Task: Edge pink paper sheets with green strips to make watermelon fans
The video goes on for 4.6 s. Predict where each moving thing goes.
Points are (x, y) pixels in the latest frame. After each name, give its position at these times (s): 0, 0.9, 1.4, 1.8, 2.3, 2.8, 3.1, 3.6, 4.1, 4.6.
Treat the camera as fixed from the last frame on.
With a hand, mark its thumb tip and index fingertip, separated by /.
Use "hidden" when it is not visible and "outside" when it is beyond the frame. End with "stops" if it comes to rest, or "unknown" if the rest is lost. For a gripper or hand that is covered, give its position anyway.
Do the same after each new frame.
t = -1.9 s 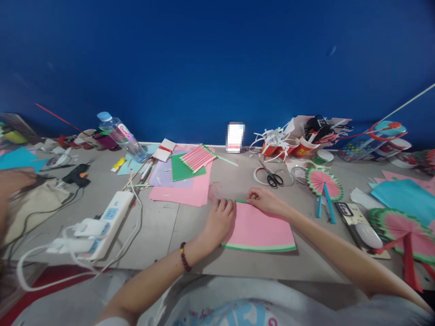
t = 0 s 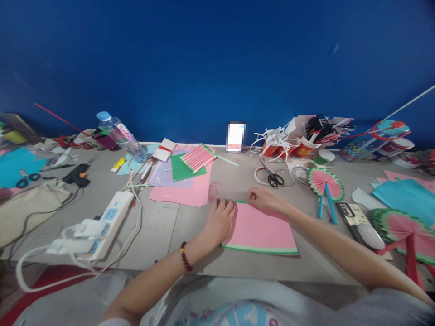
left hand: (230, 217)/(236, 203) (230, 217)/(236, 203) (230, 217)/(237, 203) (231, 219)/(237, 203) (231, 220)/(236, 204) (225, 217)/(228, 198) (227, 219)/(240, 204) (212, 187)/(218, 182) (191, 161)/(194, 160) (200, 164)/(202, 163)
right hand: (251, 203)/(250, 204) (251, 202)/(255, 200) (255, 202)/(255, 201) (265, 204)/(258, 204) (257, 217)/(252, 204) stops

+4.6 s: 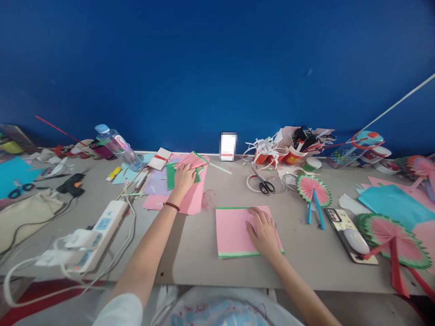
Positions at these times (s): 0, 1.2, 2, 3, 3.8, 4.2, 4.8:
pink paper sheet with green edges: (246, 232) (244, 232) (257, 228) (257, 212) (251, 214) stops
short green paper strip: hidden (264, 214) (250, 207) (240, 206) (239, 201) (242, 214) hidden
left hand: (194, 172)/(196, 171) (245, 243)/(248, 230) (267, 265)/(268, 241) (225, 244)/(234, 235) (230, 224)/(238, 223) (226, 224)/(238, 222) (227, 224)/(231, 219)
right hand: (250, 222)/(247, 210) (267, 211)/(263, 208) (250, 211)/(247, 207) (242, 207)/(242, 209) (242, 205)/(236, 201) (242, 216)/(241, 215) (230, 233)/(231, 230)

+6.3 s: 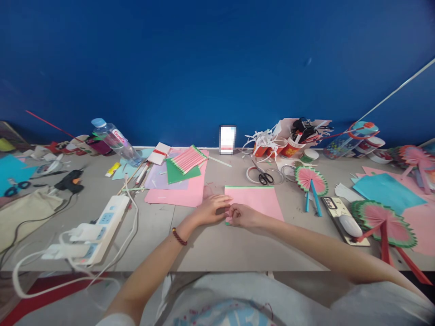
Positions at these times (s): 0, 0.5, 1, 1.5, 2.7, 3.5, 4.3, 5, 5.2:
left hand: (228, 214)/(233, 208) (228, 214)/(233, 208) (228, 215)/(233, 208) (228, 215)/(234, 208) (225, 224)/(235, 205) stops
right hand: (229, 225)/(231, 217) (231, 225)/(230, 219) (232, 225)/(231, 219) (231, 224)/(231, 219) (231, 223)/(231, 219) (243, 223)/(241, 221) stops

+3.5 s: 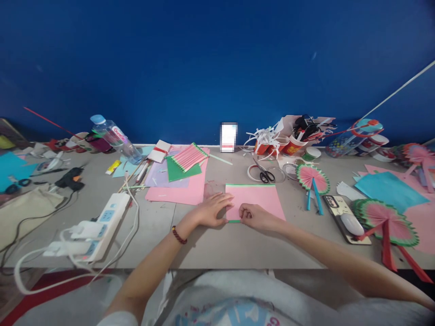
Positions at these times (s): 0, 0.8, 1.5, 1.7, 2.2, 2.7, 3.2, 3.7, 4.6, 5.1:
left hand: (227, 222)/(235, 207) (228, 222)/(235, 208) (228, 222)/(235, 208) (228, 222)/(235, 207) (227, 222)/(235, 208) (227, 222)/(234, 207) (227, 221)/(234, 207) (230, 229)/(240, 222) (243, 248)/(248, 229) (245, 249)/(250, 230)
right hand: (244, 221)/(242, 219) (244, 221)/(241, 219) (244, 221)/(240, 219) (245, 221)/(241, 219) (245, 221)/(242, 220) (250, 221)/(245, 220) (249, 221)/(245, 221) (249, 220)/(246, 219) (263, 221)/(261, 220) (275, 213)/(273, 215)

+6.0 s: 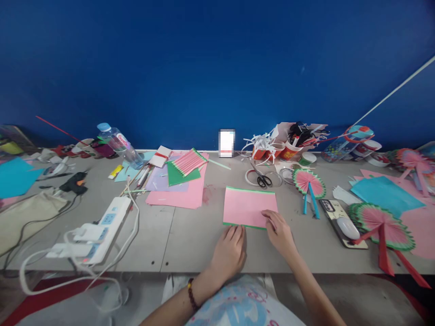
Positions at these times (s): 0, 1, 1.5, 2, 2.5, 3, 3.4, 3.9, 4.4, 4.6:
pleated pink paper with green edges: (188, 163) (187, 159) (178, 163) stops
small green paper scrap: hidden hidden hidden hidden hidden (238, 201) (234, 199) (234, 199) (239, 192) (236, 179)
left hand: (242, 249)/(247, 230) (189, 166)/(191, 167) (199, 164)/(201, 164) (201, 163)/(202, 167) (205, 162)/(208, 165) (238, 199)/(237, 203) stops
right hand: (269, 221)/(261, 214) (258, 214)/(252, 212) (258, 214)/(253, 212) (259, 215)/(252, 212) (256, 215)/(251, 212) (241, 200)/(240, 204) (236, 199)/(238, 204) (236, 198)/(237, 203) (240, 193)/(240, 197) (241, 180)/(238, 182)

